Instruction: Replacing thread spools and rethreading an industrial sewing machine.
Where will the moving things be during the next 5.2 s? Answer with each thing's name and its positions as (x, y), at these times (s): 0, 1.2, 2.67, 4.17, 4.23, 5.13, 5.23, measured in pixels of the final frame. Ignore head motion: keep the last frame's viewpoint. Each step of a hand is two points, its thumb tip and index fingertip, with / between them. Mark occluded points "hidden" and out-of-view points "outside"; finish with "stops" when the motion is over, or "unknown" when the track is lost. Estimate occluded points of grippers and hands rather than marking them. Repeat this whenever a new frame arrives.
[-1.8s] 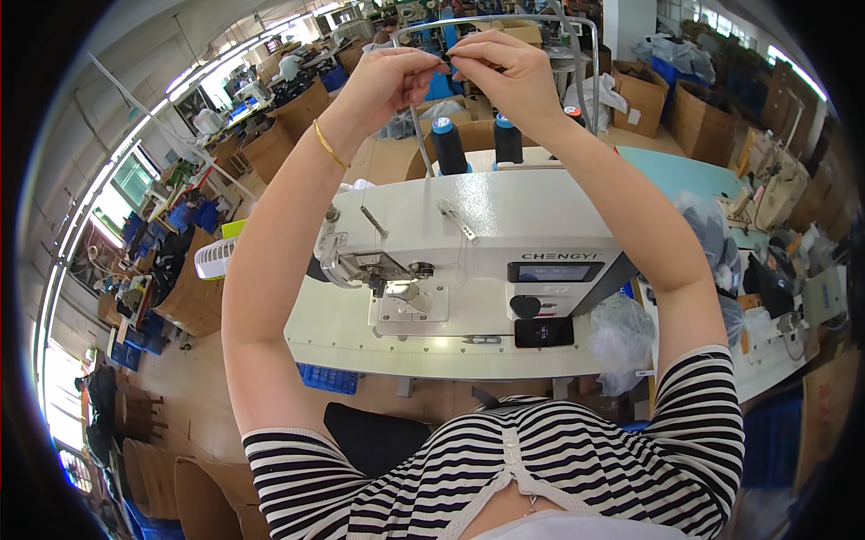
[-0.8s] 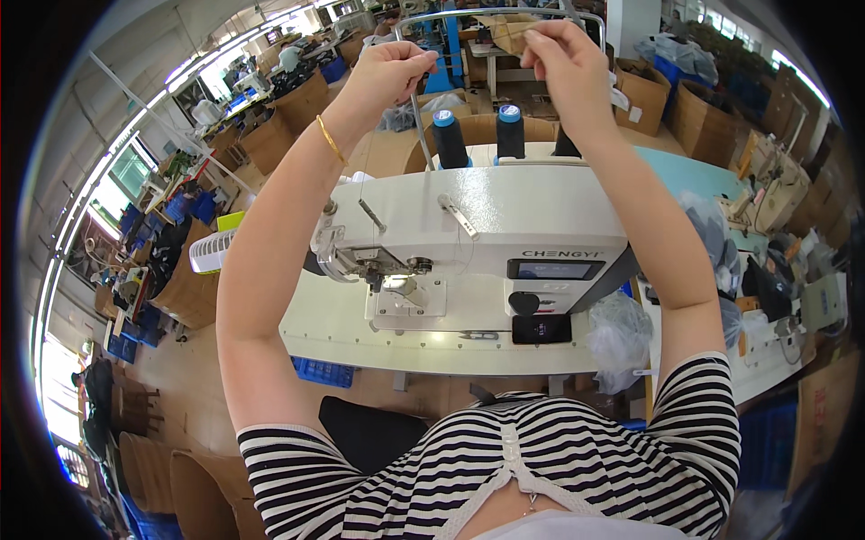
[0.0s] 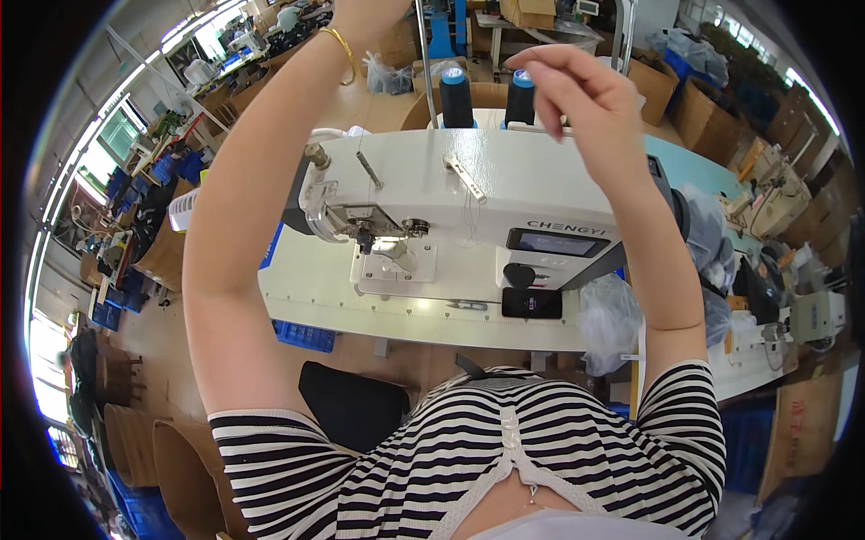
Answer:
black sewing thread: (470, 202) (465, 202) (461, 198) (466, 229) (442, 248) (269, 408) (257, 408)
left hand: outside (436, 165)/(451, 158) (443, 142)/(439, 139) unknown
right hand: (532, 71)/(503, 67) (490, 256)/(489, 231) (523, 199)/(519, 185) (481, 226)/(476, 222) (480, 225)/(476, 220) (489, 256)/(488, 242) (443, 284)/(436, 247)

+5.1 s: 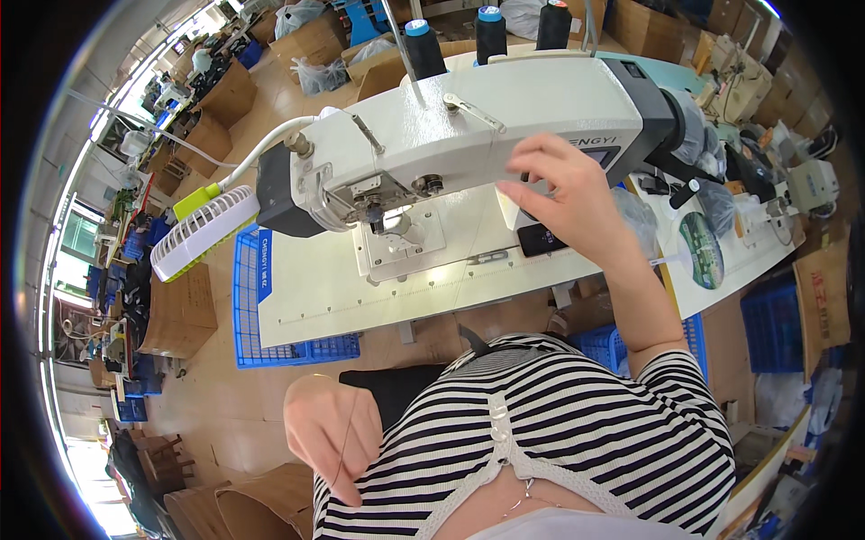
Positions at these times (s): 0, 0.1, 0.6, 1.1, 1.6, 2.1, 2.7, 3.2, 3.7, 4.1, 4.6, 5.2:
black sewing thread: (346, 435) (334, 440) (311, 437) (542, 197) (521, 77) (529, 90) (510, 88) (469, 145) (469, 157) (472, 157) (475, 156) (477, 151)
left hand: (341, 488)/(359, 497) (336, 505)/(354, 515) (317, 518)/(336, 523) (318, 512)/(346, 526) (460, 250)/(470, 172) outside (438, 105)/(457, 92) (437, 101)/(447, 92) (431, 92)/(447, 83) (435, 94)/(450, 82) (439, 88)/(449, 75) (439, 104)/(444, 95)
right hand: (521, 187)/(515, 174) (493, 226)/(476, 186) (532, 296)/(488, 258) (599, 303)/(602, 296) (723, 4)/(711, 2) unknown

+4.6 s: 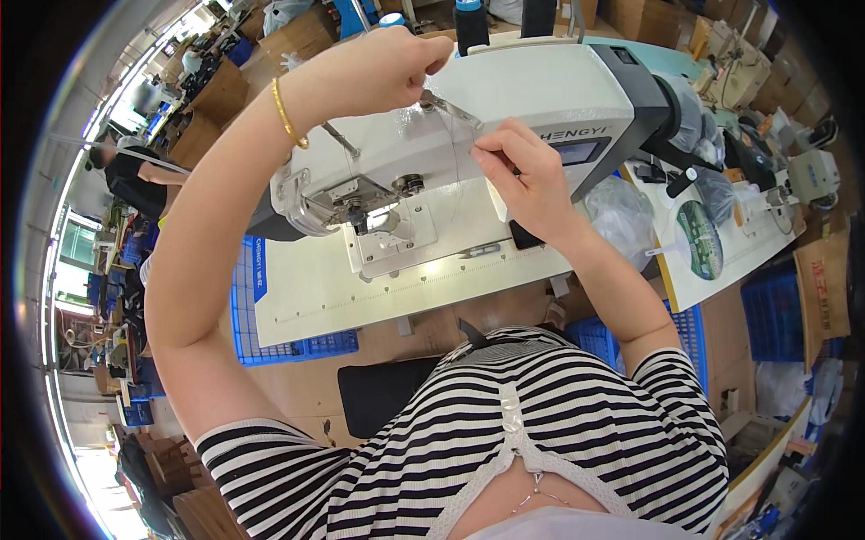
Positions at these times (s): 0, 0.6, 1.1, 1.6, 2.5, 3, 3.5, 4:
black sewing thread: (454, 151) (455, 146) (487, 178) (493, 172) (459, 168) (481, 216) (475, 236) (451, 246)
left hand: (414, 83)/(423, 68) (415, 100)/(419, 90) (409, 97)/(410, 88) (412, 100)/(406, 91) (457, 185)/(471, 184) (483, 233)/(487, 231) (479, 268)/(484, 272) (441, 264)/(448, 267)
right hand: (482, 155)/(483, 151) (481, 157)/(482, 151) (517, 276)/(519, 282) (606, 388)/(608, 390) (540, 289)/(540, 288) (510, 283)/(510, 282) (505, 280)/(505, 279) (484, 257)/(481, 252)

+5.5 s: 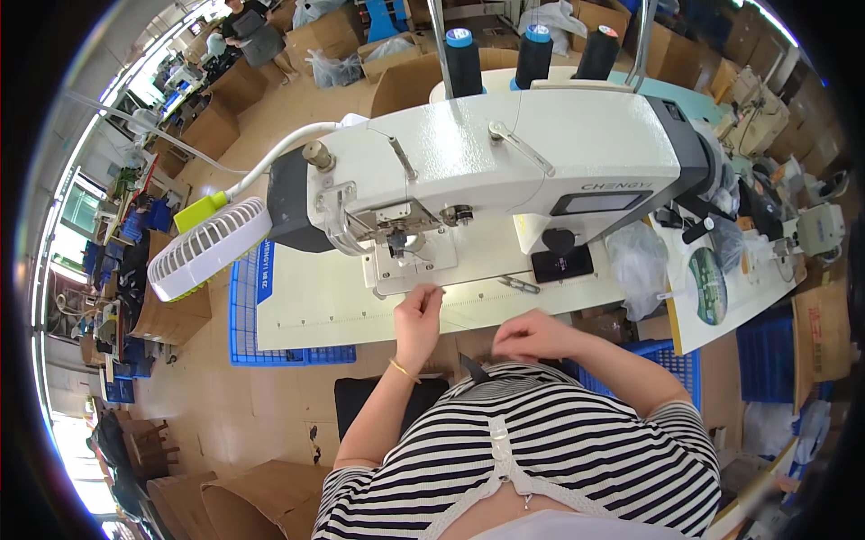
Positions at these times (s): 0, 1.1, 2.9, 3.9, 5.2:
black sewing thread: (453, 293) (553, 334) hidden hidden (401, 271)
left hand: (446, 296)/(451, 298) (552, 343)/(558, 351) (391, 349)/(380, 334) (376, 328)/(368, 326) (396, 228)/(376, 213)
right hand: (498, 336)/(495, 345) (549, 322)/(544, 322) (531, 428)/(535, 426) (495, 393)/(488, 403) (408, 288)/(405, 282)

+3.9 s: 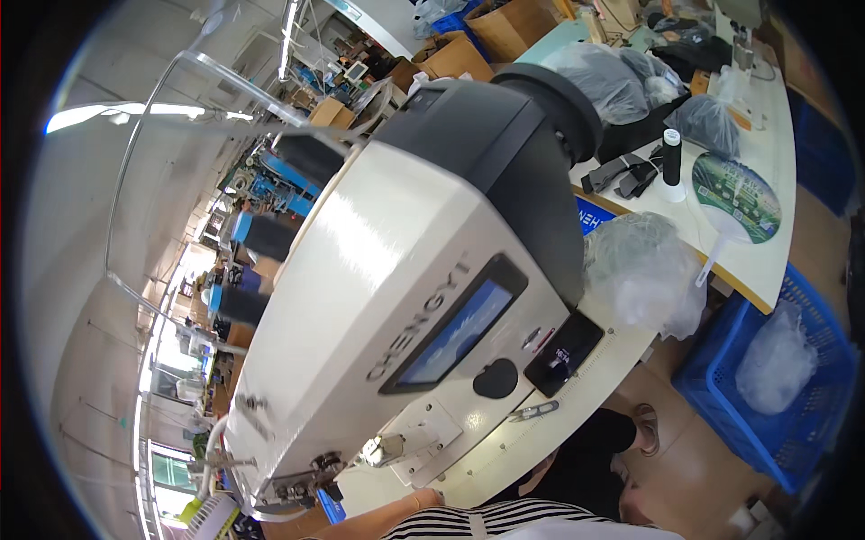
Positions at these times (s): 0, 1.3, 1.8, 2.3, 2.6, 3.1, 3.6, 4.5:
black sewing thread: hidden (393, 479) (394, 481) (413, 473) (438, 481) (362, 484) (401, 489) (499, 466)
left hand: (446, 511)/(439, 512) (366, 445)/(340, 443) (345, 462)/(344, 459) (365, 467)/(367, 468) (452, 521)/(454, 525) outside outside (405, 520)/(412, 518)
right hand: (624, 474)/(626, 485) (404, 493)/(399, 488) (444, 489)/(441, 485) (467, 487)/(465, 483) (453, 489)/(450, 484) (361, 485)/(349, 471) (420, 523)/(418, 525) (544, 516)/(550, 511)

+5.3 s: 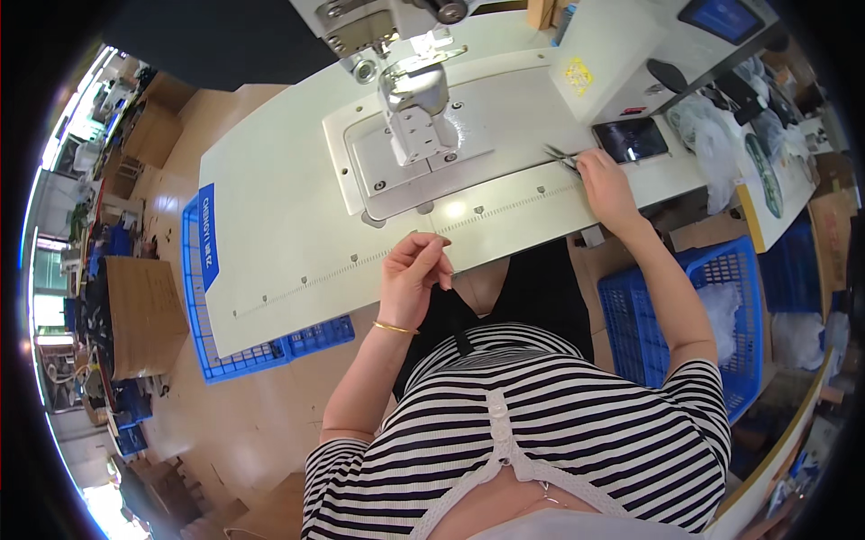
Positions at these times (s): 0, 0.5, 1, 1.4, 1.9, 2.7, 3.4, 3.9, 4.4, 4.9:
metal thread snips: (566, 159) (437, 201) (507, 191) (507, 191) (507, 191) (507, 191) (507, 191) (507, 191) (507, 191) hidden
black sewing thread: (443, 235) (444, 245) (421, 261) (435, 251) (526, 253) hidden hidden hidden hidden (422, 121)
left hand: (434, 241)/(442, 242) (437, 243)/(446, 246) (414, 243)/(421, 241) (441, 272)/(461, 258) (496, 293)/(509, 293) (625, 261)/(633, 233) (499, 255)/(506, 243) (513, 257)/(514, 239) (439, 187)/(419, 159) (414, 117)/(416, 114)
right hand: (578, 169)/(576, 165) (440, 211)/(451, 214) (452, 259)/(434, 259) (484, 278)/(481, 281) (505, 272)/(502, 274) (666, 254)/(660, 252) (610, 262)/(609, 263) (676, 186)/(680, 172) (585, 277)/(580, 268) (449, 162)/(431, 151)

